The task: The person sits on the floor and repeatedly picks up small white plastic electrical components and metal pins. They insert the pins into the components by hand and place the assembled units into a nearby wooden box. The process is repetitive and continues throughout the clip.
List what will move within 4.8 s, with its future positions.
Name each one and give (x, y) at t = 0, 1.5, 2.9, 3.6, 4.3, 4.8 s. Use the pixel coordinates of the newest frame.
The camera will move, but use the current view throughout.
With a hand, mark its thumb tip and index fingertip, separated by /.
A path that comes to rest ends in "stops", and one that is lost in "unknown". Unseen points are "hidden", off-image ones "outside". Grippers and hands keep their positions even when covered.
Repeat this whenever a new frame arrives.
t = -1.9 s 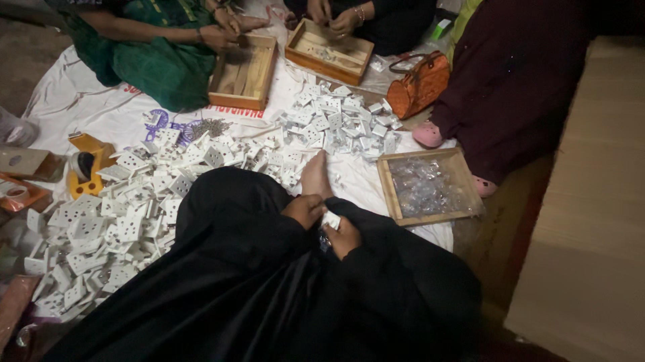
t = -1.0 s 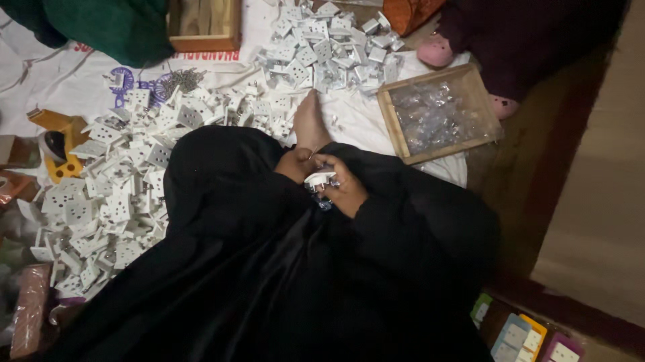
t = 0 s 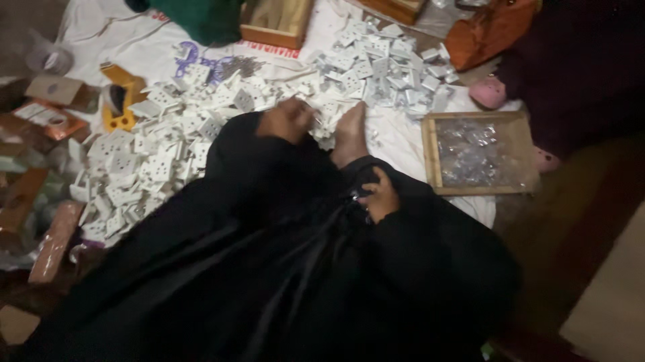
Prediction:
bunch of clear plastic wrappers: (359, 197) (415, 181) (406, 176) hidden hidden hidden
left hand: (312, 113)/(304, 111) (372, 146)/(370, 139) (380, 139)/(379, 134) (365, 83)/(364, 84) (393, 9)/(387, 2) (378, 71)/(381, 49)
right hand: (363, 200)/(370, 173) (429, 167)/(438, 156) (420, 162)/(427, 156) (338, 198)/(340, 175) (346, 183)/(348, 169) (365, 159)/(362, 164)

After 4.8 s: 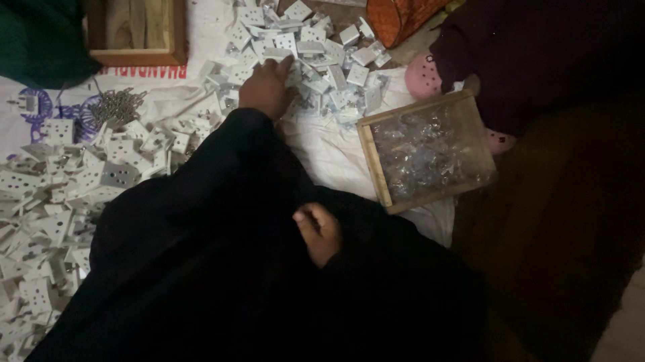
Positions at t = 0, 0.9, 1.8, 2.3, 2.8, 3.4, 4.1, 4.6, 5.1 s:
white plastic socket: hidden (308, 183) (324, 237) (324, 245) (325, 242) (326, 245) (323, 241) (324, 239) (319, 236)
small screwdriver: hidden (288, 165) (303, 242) (309, 258) (308, 262) hidden hidden hidden hidden
left hand: (291, 90)/(286, 60) (292, 178)/(295, 179) (286, 258)/(294, 246) (321, 299)/(294, 254) (324, 288)/(290, 269) (325, 293)/(298, 277) (320, 249)/(303, 268) (334, 297)/(307, 254) (331, 283)/(304, 271)
right hand: (298, 214)/(297, 217) (318, 199)/(331, 173) (333, 224)/(323, 214) (327, 229)/(318, 223) (332, 223)/(322, 222) (343, 225)/(322, 230) (341, 237)/(322, 224) (336, 221)/(319, 217) (325, 218)/(318, 221)

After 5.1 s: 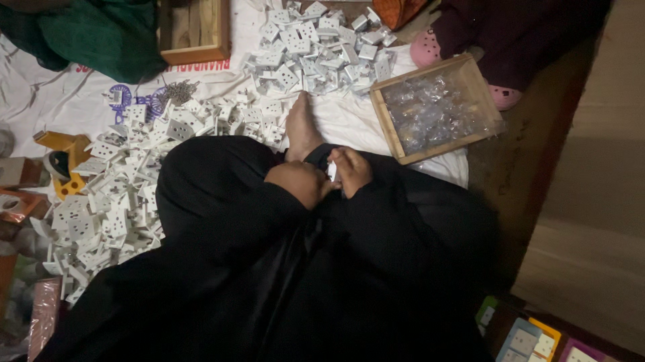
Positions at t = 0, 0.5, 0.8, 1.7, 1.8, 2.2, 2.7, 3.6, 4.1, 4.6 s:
white plastic socket: (332, 171) (321, 177) (325, 172) (333, 174) (332, 174) (337, 167) (347, 163) (322, 182) (298, 209) (334, 162)
bunch of clear plastic wrappers: hidden hidden hidden (330, 204) (331, 202) (333, 195) (338, 190) (320, 209) (304, 226) (334, 188)
left hand: (338, 188)/(317, 186) (319, 166)/(296, 190) (324, 162)/(312, 178) (330, 183)/(319, 189) (328, 182)/(315, 185) (329, 188)/(323, 190) (332, 197)/(313, 192) (297, 134)/(296, 134) (98, 18)/(101, 13) (278, 105)/(275, 105)
right hand: (336, 152)/(331, 160) (329, 172)/(316, 164) (335, 173)/(318, 164) (348, 153)/(328, 175) (348, 151)/(329, 175) (354, 148)/(325, 167) (367, 144)/(339, 162) (323, 168)/(315, 175) (289, 215)/(296, 221) (348, 150)/(323, 162)

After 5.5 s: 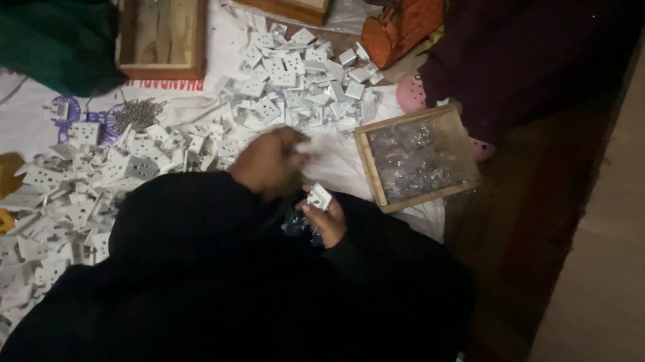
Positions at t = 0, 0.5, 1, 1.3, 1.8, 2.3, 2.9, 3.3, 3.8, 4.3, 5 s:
white plastic socket: (319, 197) (316, 210) (321, 206) (323, 203) (319, 203) (314, 215) (311, 197) (294, 193) hidden hidden hidden
bunch of clear plastic wrappers: (300, 225) (294, 223) (305, 226) (309, 225) (308, 231) (307, 229) (312, 223) (321, 220) (329, 231) (333, 232) hidden
left hand: (306, 157)/(302, 142) (307, 201)/(306, 193) (302, 191)/(300, 191) (301, 192)/(300, 190) (302, 191)/(304, 183) (307, 189)/(307, 192) (309, 192)/(307, 194) (294, 181)/(291, 174) (142, 143)/(135, 137) (114, 190)/(98, 190) (306, 244)/(305, 227)
right hand: (307, 208)/(306, 192) (303, 219)/(305, 202) (308, 217)/(316, 196) (310, 214)/(312, 197) (308, 214)/(312, 196) (313, 220)/(307, 207) (316, 211)/(318, 208) (318, 210)/(327, 210) (329, 197)/(331, 195) (342, 195)/(342, 203) (451, 152)/(457, 156)

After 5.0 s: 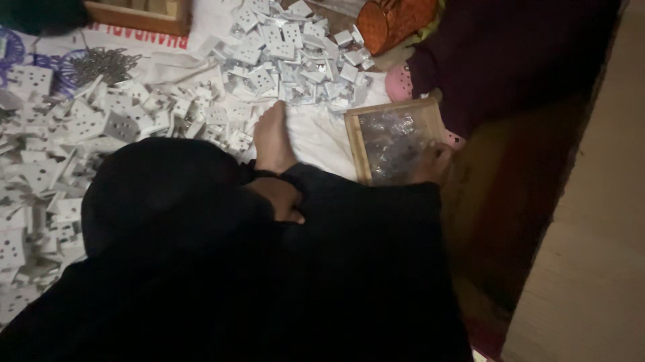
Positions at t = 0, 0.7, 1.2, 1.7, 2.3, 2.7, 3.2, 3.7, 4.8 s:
left hand: (298, 224)/(292, 208) (286, 225)/(289, 216) (302, 193)/(301, 185) (277, 118)/(280, 112) (305, 243)/(291, 243) (301, 244)/(289, 243) (300, 244)/(289, 242) (300, 247)/(290, 244) (306, 247)/(295, 235)
right hand: (430, 142)/(432, 146) (396, 130)/(413, 122) (392, 129)/(418, 116) (411, 137)/(459, 111) (303, 187)/(307, 163) (280, 171)/(279, 152) (267, 158)/(270, 145) (263, 148)/(268, 140) (261, 154)/(266, 141)

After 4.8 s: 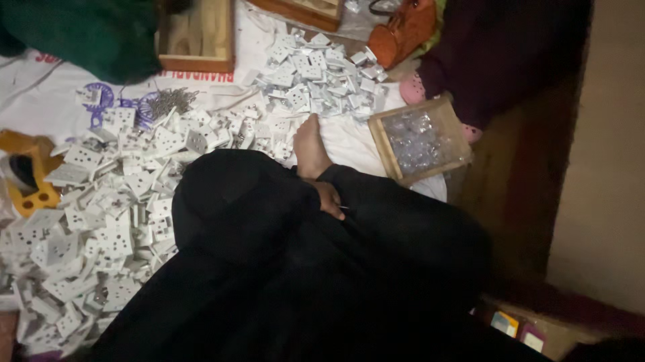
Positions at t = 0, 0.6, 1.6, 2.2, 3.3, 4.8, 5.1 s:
white plastic socket: hidden hidden hidden (370, 135) (363, 164) (358, 165) (357, 167)
small screwdriver: (342, 207) hidden hidden hidden hidden (344, 154) hidden
left hand: (343, 218)/(332, 214) (335, 176)/(332, 174) (302, 106)/(303, 97) (333, 133)/(328, 125) (355, 169)/(341, 173) (354, 171)/(339, 162) (354, 172)/(340, 166)
right hand: (297, 142)/(300, 132) (319, 112)/(322, 107) (342, 89)/(345, 75) (379, 129)/(374, 120) (369, 150)/(363, 152) (363, 148)/(355, 160) (360, 151)/(354, 161)

